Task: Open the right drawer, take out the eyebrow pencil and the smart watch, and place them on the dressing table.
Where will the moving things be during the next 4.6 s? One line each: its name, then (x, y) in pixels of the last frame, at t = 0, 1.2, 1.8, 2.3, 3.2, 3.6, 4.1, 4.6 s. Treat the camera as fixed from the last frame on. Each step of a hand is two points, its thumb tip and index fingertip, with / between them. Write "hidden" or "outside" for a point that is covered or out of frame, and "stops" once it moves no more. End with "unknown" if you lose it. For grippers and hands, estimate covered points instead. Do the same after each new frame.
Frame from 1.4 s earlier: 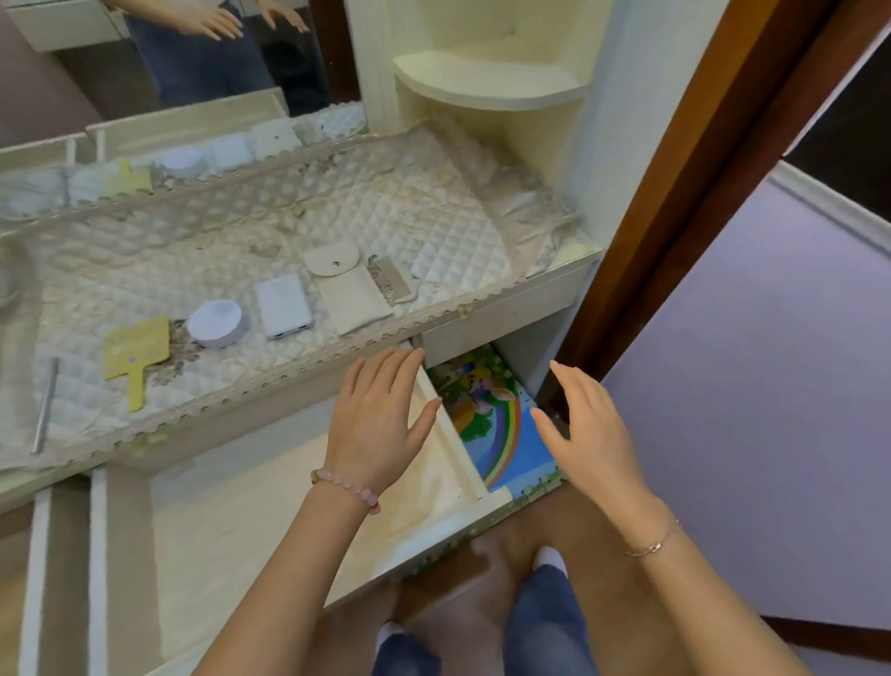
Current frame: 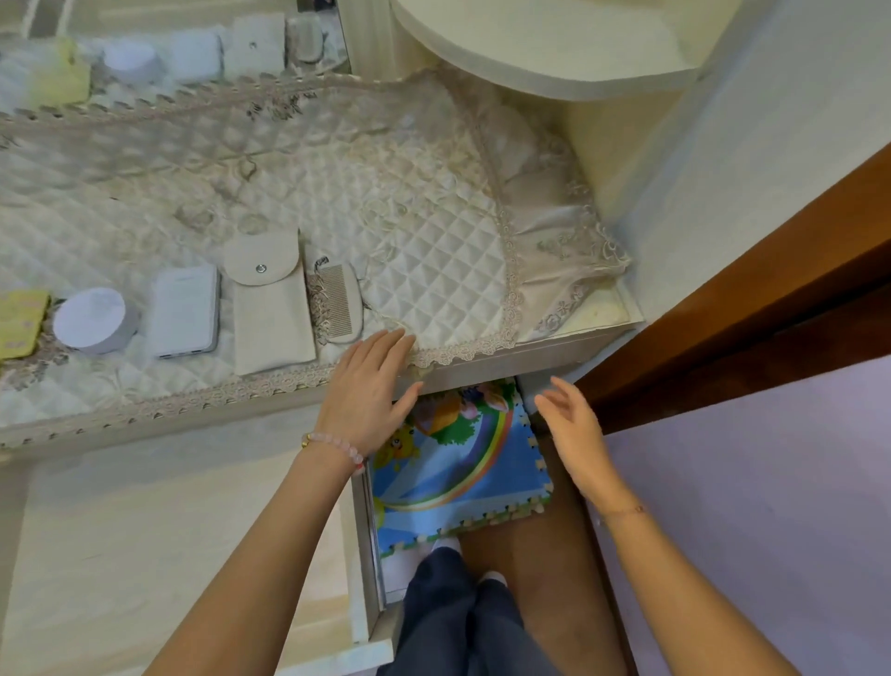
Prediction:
small cream wooden drawer: (512, 362) (504, 380) (515, 425) (509, 431) stops
left hand: (421, 380)/(406, 347) (379, 397)/(369, 362) (377, 410)/(368, 367) (412, 452)/(393, 408) (439, 472)/(423, 427) (469, 438)/(456, 402) (482, 415)/(466, 404) (478, 419)/(471, 413)
right hand: (537, 396)/(548, 375) (528, 408)/(505, 406) (554, 496)/(525, 490) (563, 510)/(534, 506) (577, 457)/(586, 411) (557, 419)/(562, 385) (538, 403)/(540, 390) (539, 400)/(536, 397)

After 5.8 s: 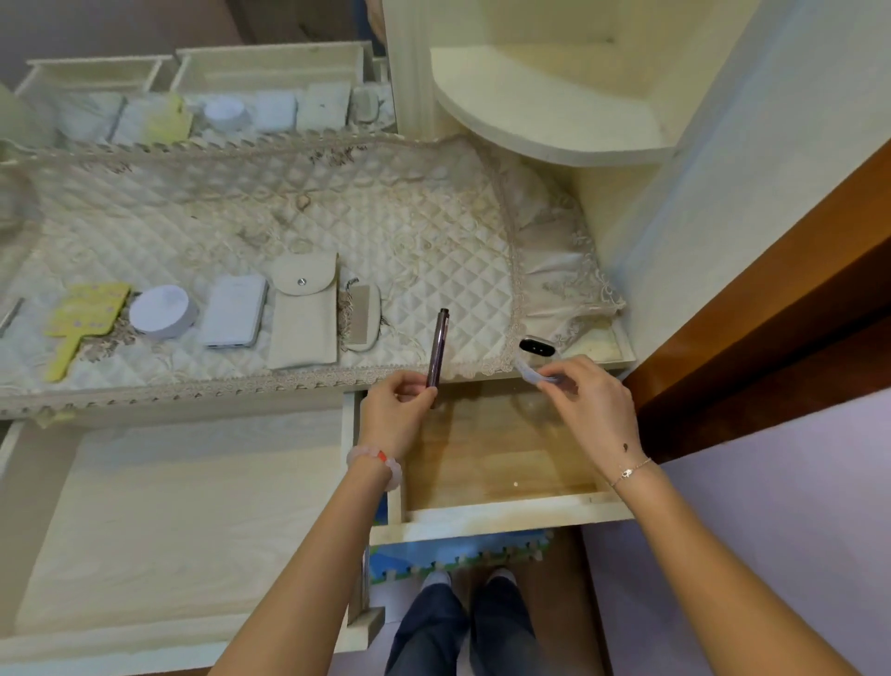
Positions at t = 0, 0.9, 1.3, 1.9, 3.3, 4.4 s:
dark eyebrow pencil: (437, 348) (420, 291) (419, 300) (419, 300) (419, 300) hidden
smart watch with gray band: (536, 360) (499, 288) (500, 289) (500, 289) hidden hidden
left hand: (433, 389)/(432, 382) (424, 318)/(418, 313) (416, 325)/(412, 317) (382, 404)/(367, 371) (244, 416)/(199, 367) unknown
right hand: (540, 383)/(539, 375) (510, 316)/(502, 300) (525, 325)/(531, 301) (540, 398)/(550, 362) (437, 340)/(431, 266) outside

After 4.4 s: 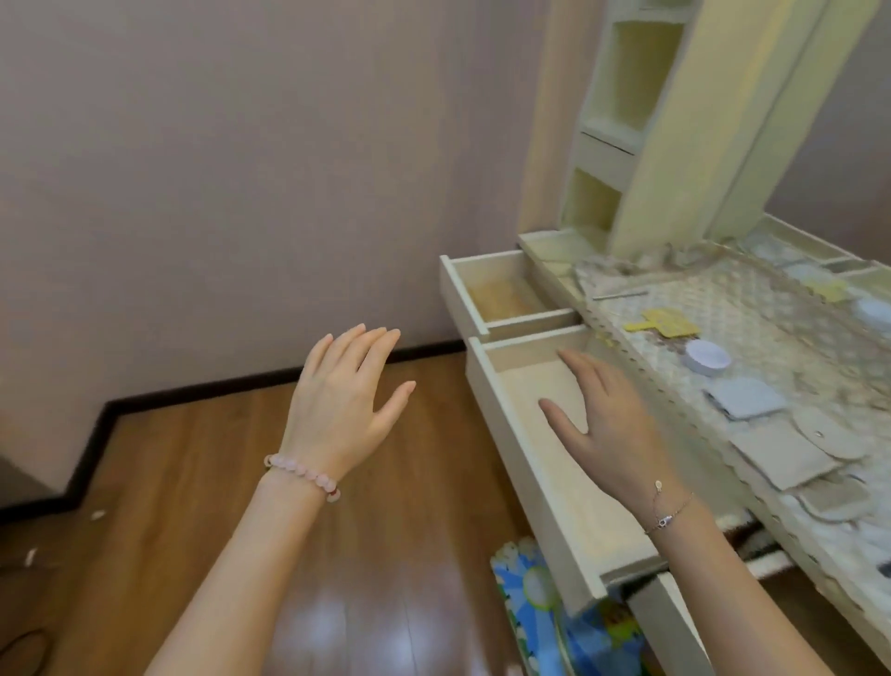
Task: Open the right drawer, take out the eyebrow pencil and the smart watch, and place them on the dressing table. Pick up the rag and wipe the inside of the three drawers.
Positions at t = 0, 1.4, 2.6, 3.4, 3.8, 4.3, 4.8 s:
left hand: (408, 380)/(391, 338) outside outside outside outside outside outside
right hand: (543, 397)/(557, 354) outside outside outside outside outside outside

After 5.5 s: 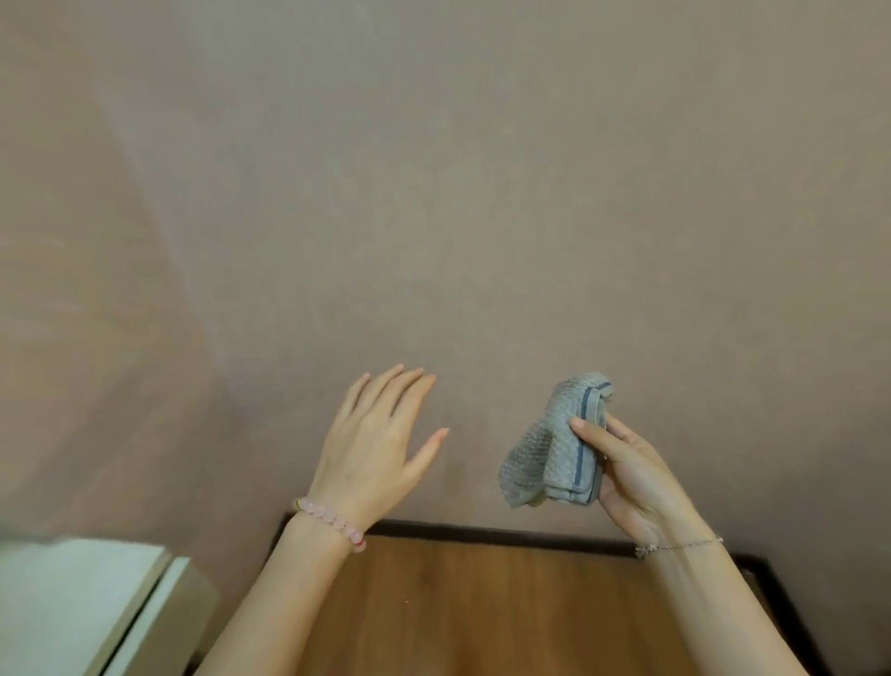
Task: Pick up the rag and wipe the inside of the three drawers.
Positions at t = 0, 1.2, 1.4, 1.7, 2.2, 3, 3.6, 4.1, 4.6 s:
gray rag with blue stripe: (560, 445) outside outside outside outside outside outside outside outside
left hand: (441, 426)/(428, 382) outside outside outside outside outside outside outside outside
right hand: (569, 421)/(556, 406) outside outside outside outside outside outside outside outside

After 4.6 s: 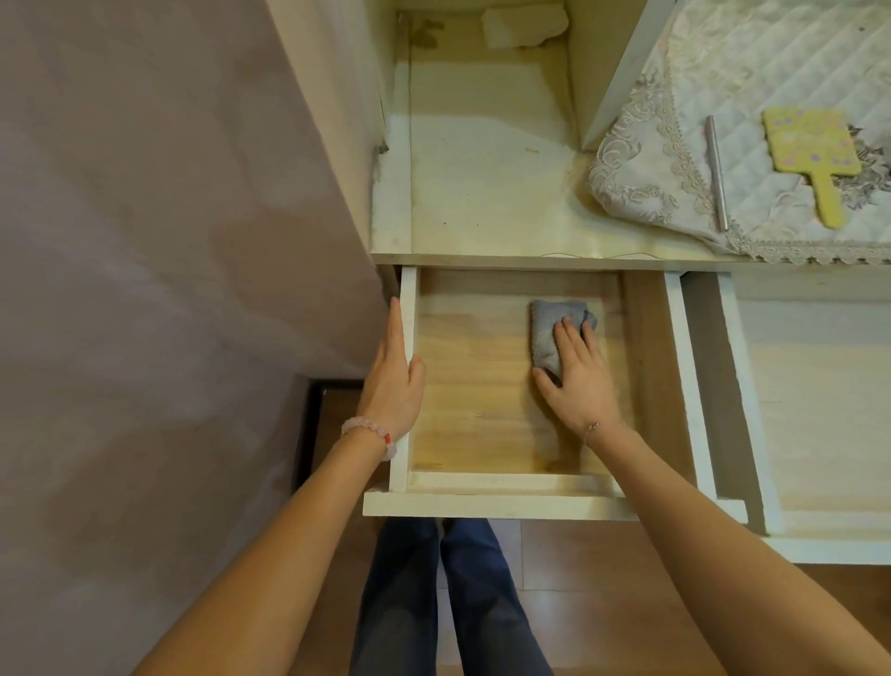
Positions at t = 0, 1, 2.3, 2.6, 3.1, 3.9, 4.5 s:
gray rag with blue stripe: (561, 340) (461, 301) (592, 354) (519, 348) (470, 360) (595, 409) (547, 405)
left hand: (416, 350)/(393, 295) (422, 321)/(408, 281) (423, 330)/(402, 290) (417, 336)/(403, 301) stops
right hand: (537, 362)/(563, 316) (438, 321)/(438, 283) (577, 361)/(580, 326) (505, 364)/(505, 326) (472, 387)/(456, 347) (584, 445)/(575, 387) (533, 439)/(538, 372)

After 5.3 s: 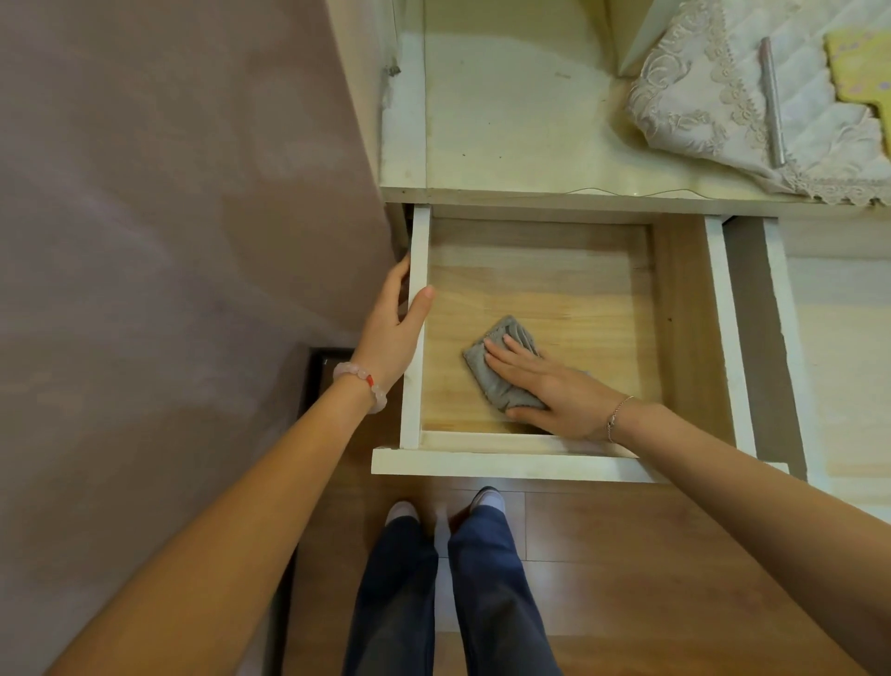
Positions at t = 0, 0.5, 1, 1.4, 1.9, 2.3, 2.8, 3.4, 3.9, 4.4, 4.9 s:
gray rag with blue stripe: (504, 367) (516, 374) (470, 398) (488, 401) (597, 399) (562, 358) (545, 325) (527, 394) (525, 431) (630, 433) (541, 427)
right hand: (503, 406)/(486, 345) (505, 378)/(520, 317) (456, 402)/(436, 353) (482, 401)/(461, 367) (597, 399)/(582, 366) (550, 333)/(557, 306) (533, 357)/(535, 299) (527, 393)/(492, 362) (519, 431)/(485, 436) (633, 423)/(605, 425) (534, 428)/(513, 417)

